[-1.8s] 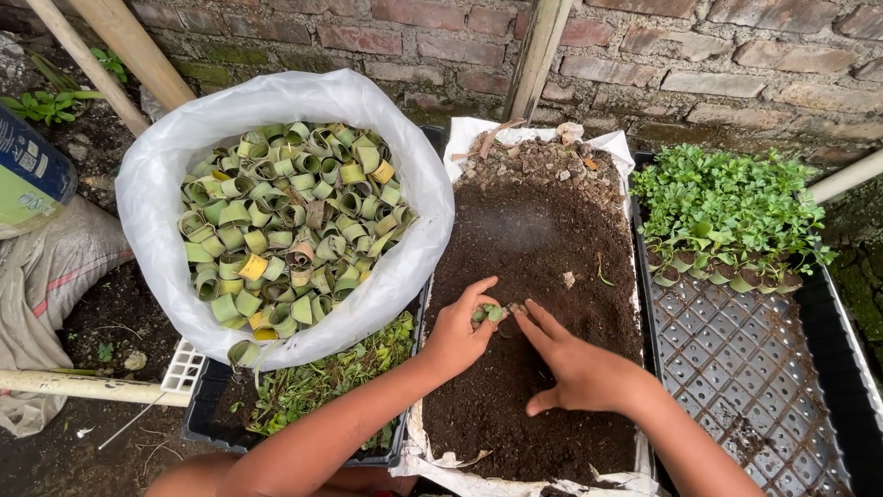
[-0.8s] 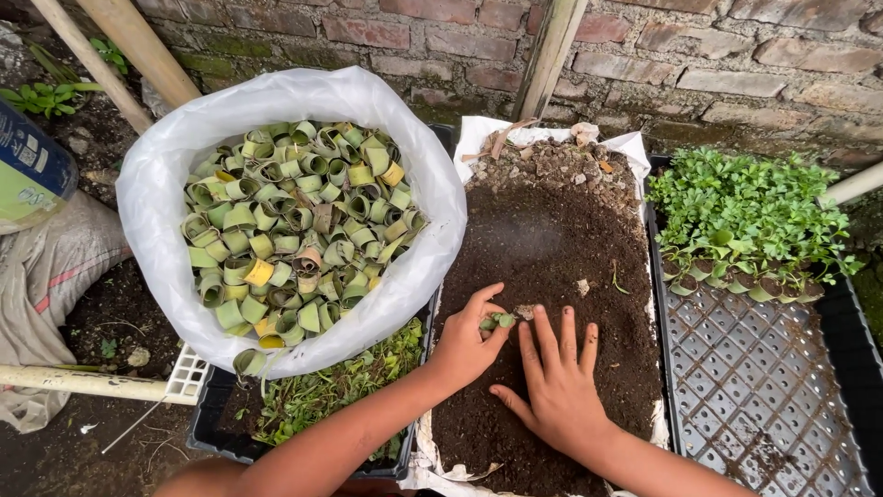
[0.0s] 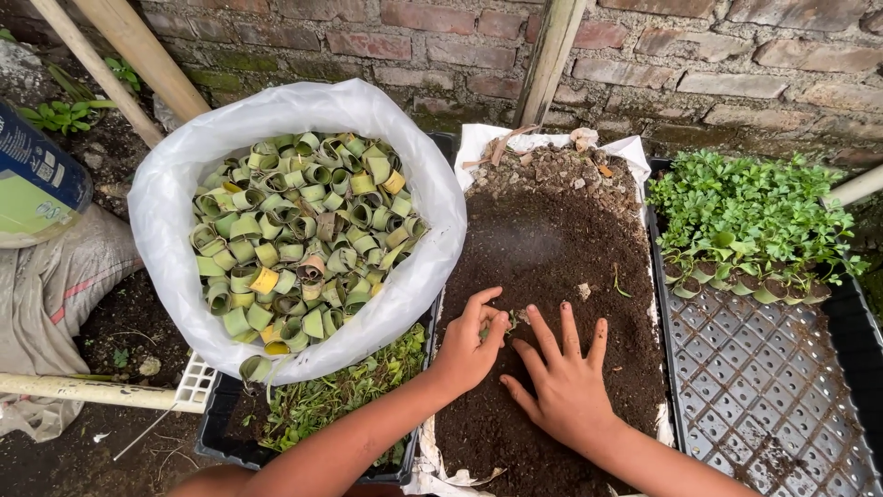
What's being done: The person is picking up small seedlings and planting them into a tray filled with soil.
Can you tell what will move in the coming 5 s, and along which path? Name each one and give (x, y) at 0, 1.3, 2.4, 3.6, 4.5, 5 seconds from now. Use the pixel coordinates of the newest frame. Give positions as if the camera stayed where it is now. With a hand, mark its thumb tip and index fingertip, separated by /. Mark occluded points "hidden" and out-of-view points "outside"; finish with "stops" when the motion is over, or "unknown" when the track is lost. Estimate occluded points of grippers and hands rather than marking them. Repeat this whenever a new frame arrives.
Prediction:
left hand: (504, 318)/(502, 288) (503, 327)/(499, 302) (510, 330)/(515, 319) stops
right hand: (502, 381)/(516, 340) (517, 361)/(538, 315) (533, 370)/(543, 325) (546, 337)/(530, 317) (554, 350)/(549, 322) (546, 354)/(537, 335)

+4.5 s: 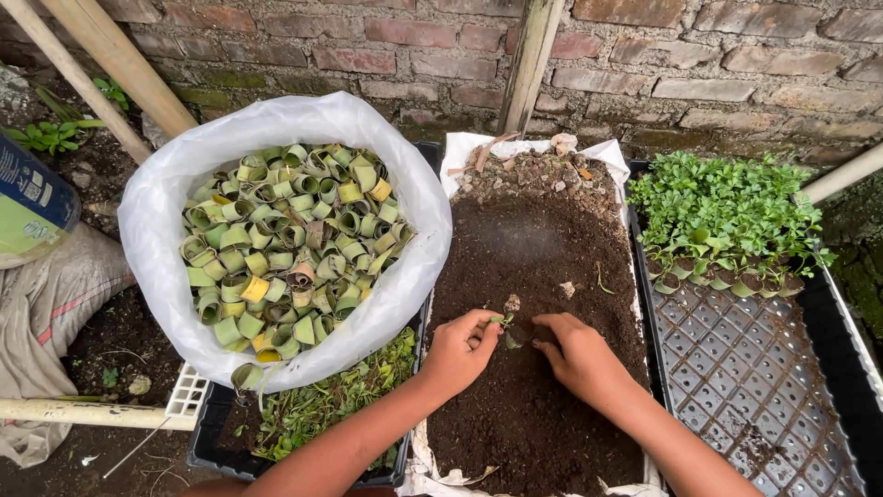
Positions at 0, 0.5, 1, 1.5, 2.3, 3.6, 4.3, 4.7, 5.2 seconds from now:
right hand: (539, 347)/(534, 321) (531, 352)/(522, 333) (505, 364)/(514, 344) (518, 349)/(525, 337) (529, 344)/(511, 330) (536, 348)/(515, 340) (581, 338)/(572, 305) (534, 337)/(516, 317) (541, 339)/(531, 308)

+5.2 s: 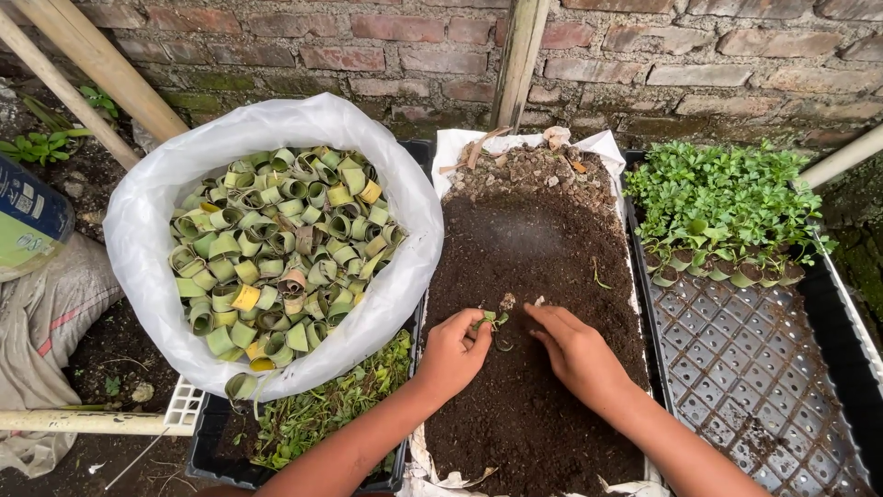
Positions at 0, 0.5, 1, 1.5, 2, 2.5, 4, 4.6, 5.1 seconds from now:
left hand: (489, 328)/(489, 331) (488, 327)/(489, 326) (487, 328)/(489, 329) (495, 330)/(492, 330) (487, 324)/(488, 321) (487, 325)/(485, 315) stops
right hand: (537, 337)/(525, 305) (495, 392)/(510, 317) (492, 387)/(507, 323) (493, 395)/(505, 325) (494, 400)/(507, 322) (495, 399)/(499, 326) (495, 395)/(501, 324) (517, 367)/(533, 318) (498, 392)/(509, 317)

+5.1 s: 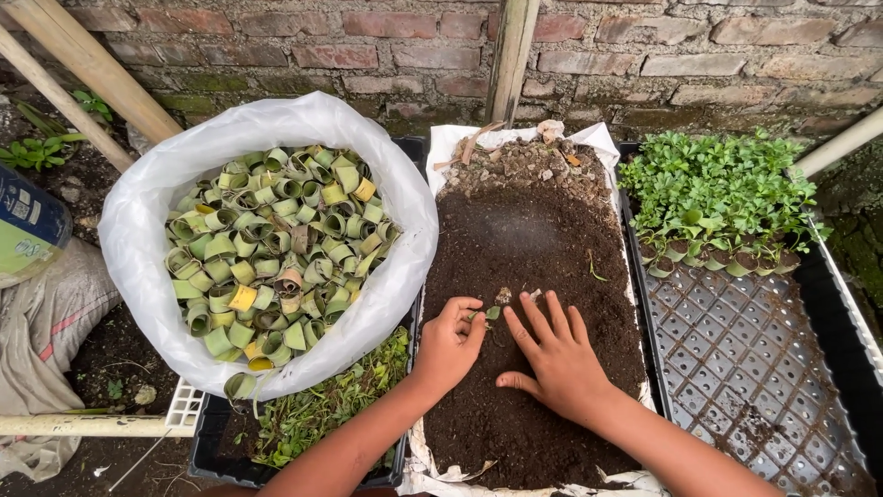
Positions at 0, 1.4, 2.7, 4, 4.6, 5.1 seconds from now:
right hand: (497, 385)/(506, 311) (498, 389)/(500, 313) (506, 396)/(498, 326) (498, 401)/(501, 319) (495, 372)/(503, 330) (496, 376)/(508, 342)

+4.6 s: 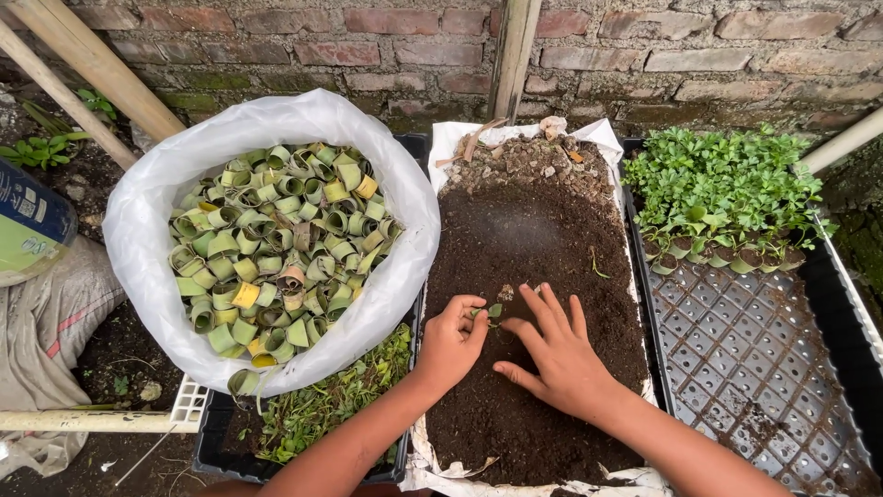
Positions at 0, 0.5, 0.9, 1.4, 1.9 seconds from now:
right hand: (497, 369)/(505, 327) (498, 373)/(510, 338) (499, 366)/(510, 322) (501, 367)/(506, 334) (508, 350)/(517, 324)

